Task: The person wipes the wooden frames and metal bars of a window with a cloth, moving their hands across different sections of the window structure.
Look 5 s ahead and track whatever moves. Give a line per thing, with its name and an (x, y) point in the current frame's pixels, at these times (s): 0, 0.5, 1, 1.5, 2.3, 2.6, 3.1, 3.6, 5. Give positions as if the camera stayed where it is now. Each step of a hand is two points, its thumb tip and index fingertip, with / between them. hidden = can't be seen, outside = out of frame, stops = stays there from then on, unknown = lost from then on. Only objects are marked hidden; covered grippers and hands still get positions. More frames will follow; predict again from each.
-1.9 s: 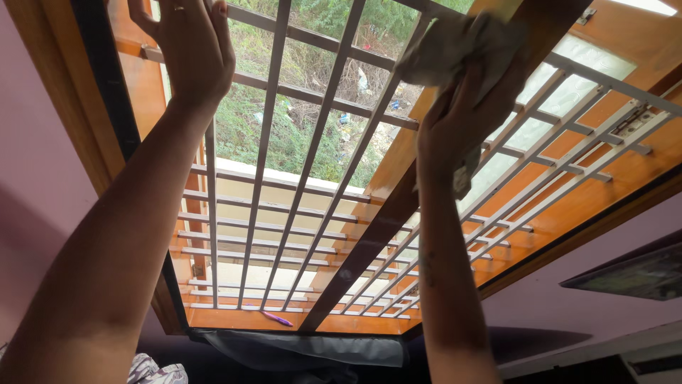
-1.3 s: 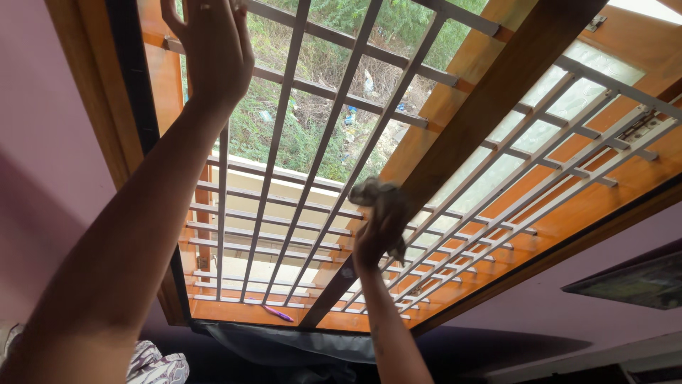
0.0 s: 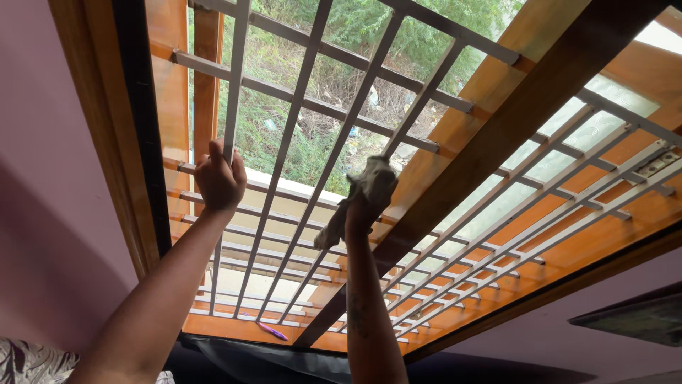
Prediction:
grey-green cleaning cloth: (369, 187) (336, 238) (345, 183) (322, 157) (324, 213) (402, 210) (353, 199) (328, 253) (317, 199)
left hand: (233, 151)/(227, 141) (232, 152)/(225, 143) (232, 156)/(225, 148) (231, 155)/(225, 147) (231, 153)/(224, 144) (232, 151)/(226, 145) (232, 148)/(229, 145) (234, 150)/(230, 146) (302, 252)/(285, 229)
right hand: (353, 177)/(373, 174) (326, 236)/(353, 228) (347, 177)/(365, 162) (332, 150)/(336, 146) (316, 218)/(339, 206) (402, 206)/(429, 211) (345, 209)/(366, 194) (327, 264)/(344, 237) (301, 205)/(301, 198)

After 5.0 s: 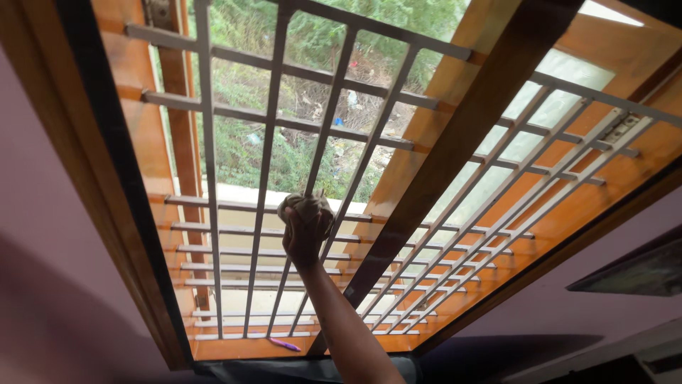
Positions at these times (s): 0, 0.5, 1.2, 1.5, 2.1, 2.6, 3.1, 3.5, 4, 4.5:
grey-green cleaning cloth: (305, 209) (302, 210) (305, 239) (304, 260) (282, 294) (282, 307) (302, 271) (300, 246) (312, 243) (311, 256)
left hand: (295, 265)/(275, 245) (316, 265)/(316, 236) (264, 189)/(263, 181) (270, 193)/(263, 202) (271, 197)/(263, 192) (274, 197)/(267, 200) (274, 199)/(268, 198) (275, 200)/(267, 195) stops
right hand: (289, 217)/(288, 210) (286, 220)/(285, 211) (283, 247)/(282, 237) (291, 272)/(291, 260) (283, 292)/(297, 282) (301, 282)/(288, 291) (332, 264)/(330, 254) (302, 237)/(322, 229) (297, 239)/(314, 238) (295, 265)/(302, 254)

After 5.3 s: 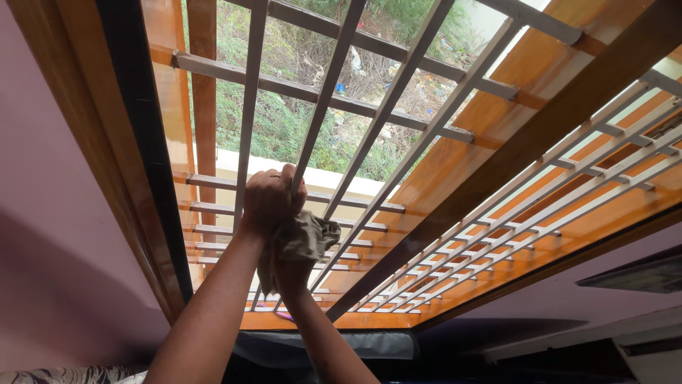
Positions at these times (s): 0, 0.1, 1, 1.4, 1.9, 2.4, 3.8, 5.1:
grey-green cleaning cloth: (303, 239) (302, 237) (282, 234) (276, 249) (277, 242) (288, 279) (316, 253) (318, 252)
left hand: (298, 177)/(290, 178) (298, 177)/(290, 178) (294, 175)/(286, 172) (293, 173)/(286, 171) (291, 175)/(282, 163) (283, 208)/(266, 185) (284, 226)/(273, 236) (275, 224)/(269, 231)
right hand: (278, 239)/(283, 232) (277, 235)/(284, 228) (272, 236)/(275, 231) (277, 243)/(275, 237) (276, 236)/(276, 231) (292, 267)/(300, 251) (292, 248)/(313, 237) (309, 249)/(331, 241)

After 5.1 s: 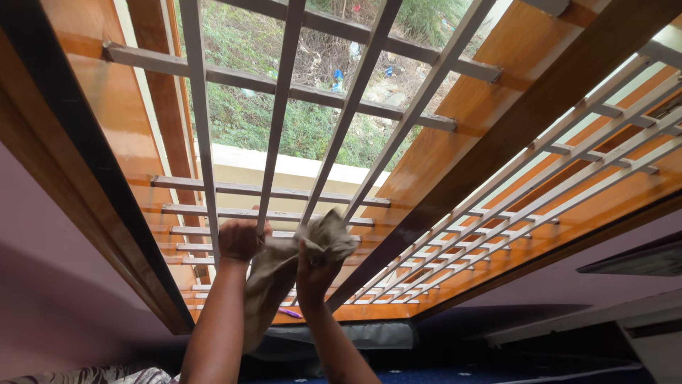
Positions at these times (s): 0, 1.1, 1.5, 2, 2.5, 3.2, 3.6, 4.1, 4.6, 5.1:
grey-green cleaning cloth: (309, 247) (312, 236) (295, 288) (330, 234) (336, 247) (336, 249) (315, 273) (325, 264) (278, 259) (277, 270)
right hand: (300, 245)/(323, 236) (302, 246)/(306, 237) (282, 289)/(289, 276) (326, 227)/(352, 216) (324, 257)/(333, 245) (313, 255)/(343, 239) (312, 260)/(326, 233) (309, 266)/(331, 247) (285, 253)/(301, 239) (280, 264)/(276, 249)

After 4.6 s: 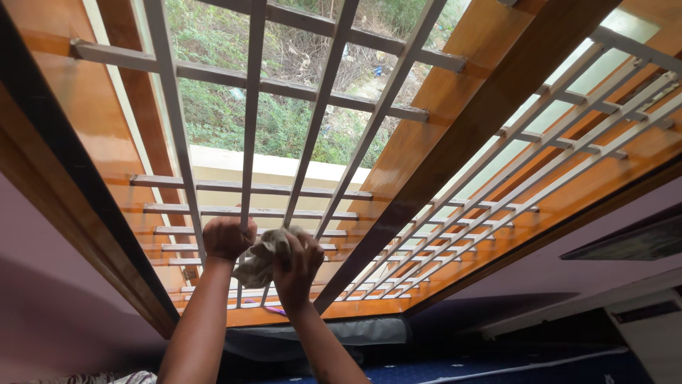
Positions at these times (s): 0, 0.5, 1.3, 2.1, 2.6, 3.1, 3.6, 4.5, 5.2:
grey-green cleaning cloth: (266, 256) (267, 268) (288, 81) (292, 202) (288, 185) (313, 135) (340, 82) (355, 85) (324, 182)
left hand: (246, 215)/(243, 229) (249, 217)/(243, 232) (243, 210)/(241, 223) (344, 105)/(361, 60) (329, 70)/(362, 19) (352, 70)/(342, 22) (340, 66)/(343, 19) (316, 57)/(318, 9) (295, 172)/(284, 147)
right hand: (274, 250)/(289, 236) (270, 262)/(265, 247) (285, 82)/(296, 50) (275, 190)/(286, 173) (291, 187)/(286, 172) unknown

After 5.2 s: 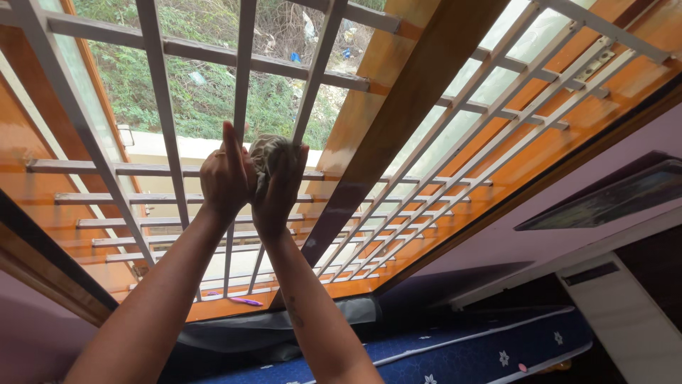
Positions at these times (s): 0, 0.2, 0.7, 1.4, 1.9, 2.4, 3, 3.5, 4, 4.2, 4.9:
grey-green cleaning cloth: (271, 158) (270, 166) (304, 189) (279, 155) (291, 181) (280, 226) (264, 169) (264, 185) (258, 239) (284, 222) (296, 185)
left hand: (240, 149)/(221, 120) (240, 151)/(223, 120) (239, 156)/(221, 122) (241, 157)/(223, 124) (241, 159)/(225, 125) (243, 155)/(224, 122) (245, 150)/(221, 121) (242, 166)/(224, 145) (242, 168)/(223, 143) stops
right hand: (256, 167)/(284, 149) (266, 176)/(284, 156) (323, 196)/(341, 179) (277, 158)/(286, 156) (291, 206)/(292, 195) (319, 216)/(317, 207) (254, 168)/(271, 155) (253, 196)/(270, 179) (278, 227)/(278, 218) (307, 220)/(310, 209) (274, 198)/(289, 184)

